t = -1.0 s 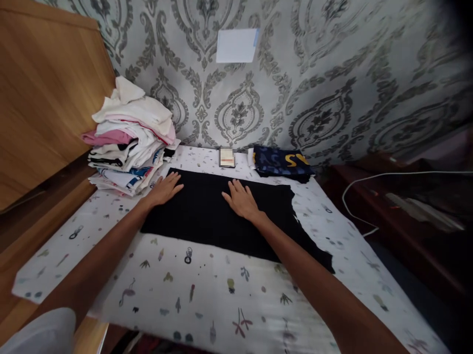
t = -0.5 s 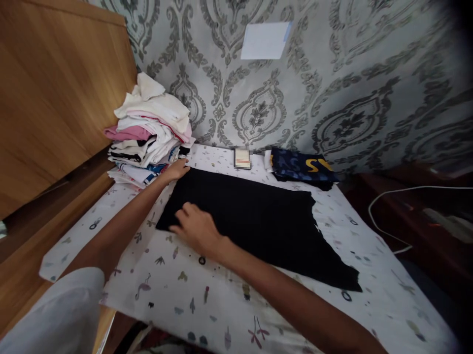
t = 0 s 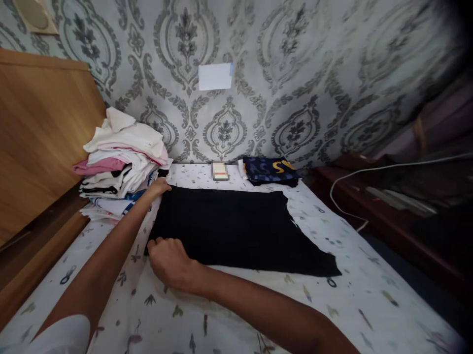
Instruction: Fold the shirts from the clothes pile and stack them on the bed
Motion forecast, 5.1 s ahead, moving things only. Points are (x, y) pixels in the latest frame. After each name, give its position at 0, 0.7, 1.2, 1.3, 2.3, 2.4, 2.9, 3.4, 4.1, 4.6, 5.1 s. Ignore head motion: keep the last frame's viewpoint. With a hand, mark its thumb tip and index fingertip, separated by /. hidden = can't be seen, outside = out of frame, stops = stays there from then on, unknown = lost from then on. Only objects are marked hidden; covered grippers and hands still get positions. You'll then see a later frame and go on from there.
black sleeveless shirt: (229, 228) (253, 229) (256, 230) (257, 230) (254, 230) (254, 231) (261, 231) (299, 233) (297, 240) (289, 228) (289, 228)
left hand: (172, 189)/(170, 187) (226, 185)/(222, 183) (235, 183)/(230, 185) (232, 183)/(230, 185) (210, 188)/(210, 182) (204, 189)/(202, 188) (214, 187)/(208, 182) (260, 166)/(258, 161) (293, 190)/(293, 188) (283, 199)/(283, 192) (317, 269)/(317, 244)
right hand: (157, 256)/(153, 255) (233, 254)/(243, 255) (243, 256)/(247, 254) (244, 256)/(245, 250) (211, 267)/(209, 249) (212, 261)/(205, 248) (218, 258)/(208, 252) (293, 260)/(286, 250) (360, 276)/(349, 267) (287, 279)/(282, 248) (327, 240)/(309, 234)

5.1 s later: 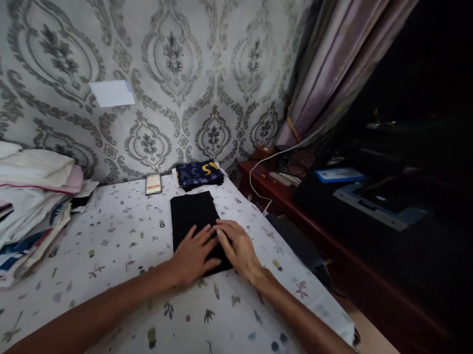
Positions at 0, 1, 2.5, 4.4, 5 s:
black sleeveless shirt: (196, 224) (185, 232) (200, 170) (196, 173) (196, 173)
cream lace-trimmed blouse: (34, 165) (34, 165) (34, 165) (61, 147) (122, 186)
left hand: (220, 257)/(223, 234) (157, 227)/(159, 228) (179, 188)/(177, 177) unknown
right hand: (217, 230)/(209, 228) (207, 203)/(209, 203) (196, 180)/(194, 172) (92, 250)/(95, 219) (249, 156)/(254, 151)

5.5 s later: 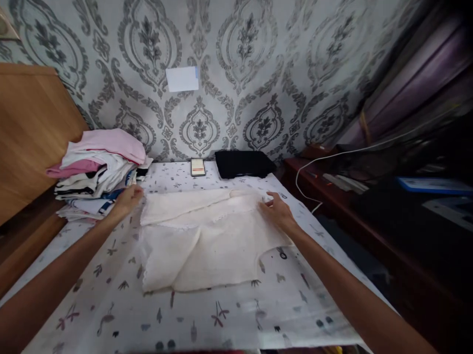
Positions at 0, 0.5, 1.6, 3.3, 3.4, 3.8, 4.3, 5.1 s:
cream lace-trimmed blouse: (207, 239) (206, 235) (197, 241) (197, 239) (198, 238) (197, 235) (195, 233) (199, 237)
left hand: (143, 193)/(144, 193) (153, 266)/(163, 255) (151, 182)/(154, 182) unknown
right hand: (259, 202)/(265, 193) (264, 227)/(265, 221) (225, 185)/(220, 184) (221, 180)/(219, 183) (221, 179)/(219, 183) (221, 181)/(220, 182) (265, 190)/(266, 186) (282, 223)/(290, 229)

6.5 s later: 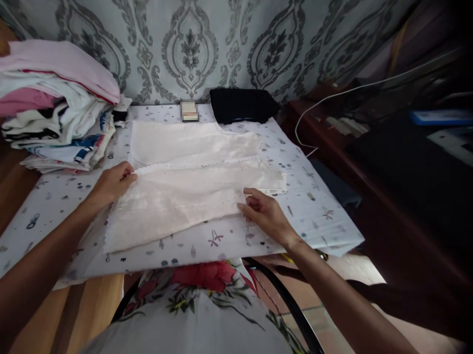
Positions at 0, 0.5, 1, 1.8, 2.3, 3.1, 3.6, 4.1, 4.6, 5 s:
cream lace-trimmed blouse: (194, 182) (197, 176) (194, 177) (193, 172) (193, 172) (194, 173) (190, 178) (189, 184) (186, 185) (188, 181)
left hand: (135, 177)/(133, 177) (173, 224)/(177, 214) unknown
right hand: (237, 203)/(239, 194) (245, 208)/(249, 200) (227, 200)/(222, 201) (211, 199)/(202, 190) (199, 139)/(197, 133) (214, 127)/(209, 124) (225, 134)/(219, 134) (225, 144)/(220, 146) (214, 145)/(208, 142) (233, 142)/(229, 146)

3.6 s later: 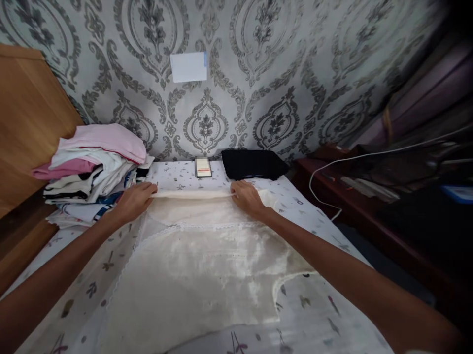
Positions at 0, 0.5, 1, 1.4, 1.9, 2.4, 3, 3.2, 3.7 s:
left hand: (150, 195)/(155, 195) (147, 213)/(152, 214) (166, 218)/(167, 211) (162, 205)/(167, 204) (151, 203)/(161, 202) (165, 211)/(182, 206) (146, 216)/(161, 207) (141, 210)/(153, 203) (168, 181)/(173, 175)
right hand: (237, 194)/(231, 193) (239, 204)/(233, 206) (228, 207)/(221, 203) (247, 203)/(242, 206) (245, 198)/(240, 184) (239, 196)/(231, 193) (188, 239)/(181, 225) (180, 240)/(173, 227) (199, 190)/(194, 186)

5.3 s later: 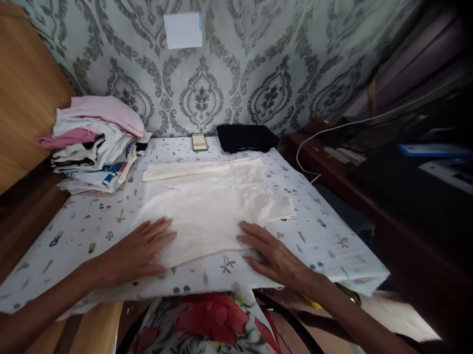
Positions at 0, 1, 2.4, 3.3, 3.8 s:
cream lace-trimmed blouse: (208, 205) (208, 193) stops
left hand: (161, 263)/(175, 235) (150, 192)/(145, 189) (169, 184)/(165, 176) (168, 185)/(165, 177) unknown

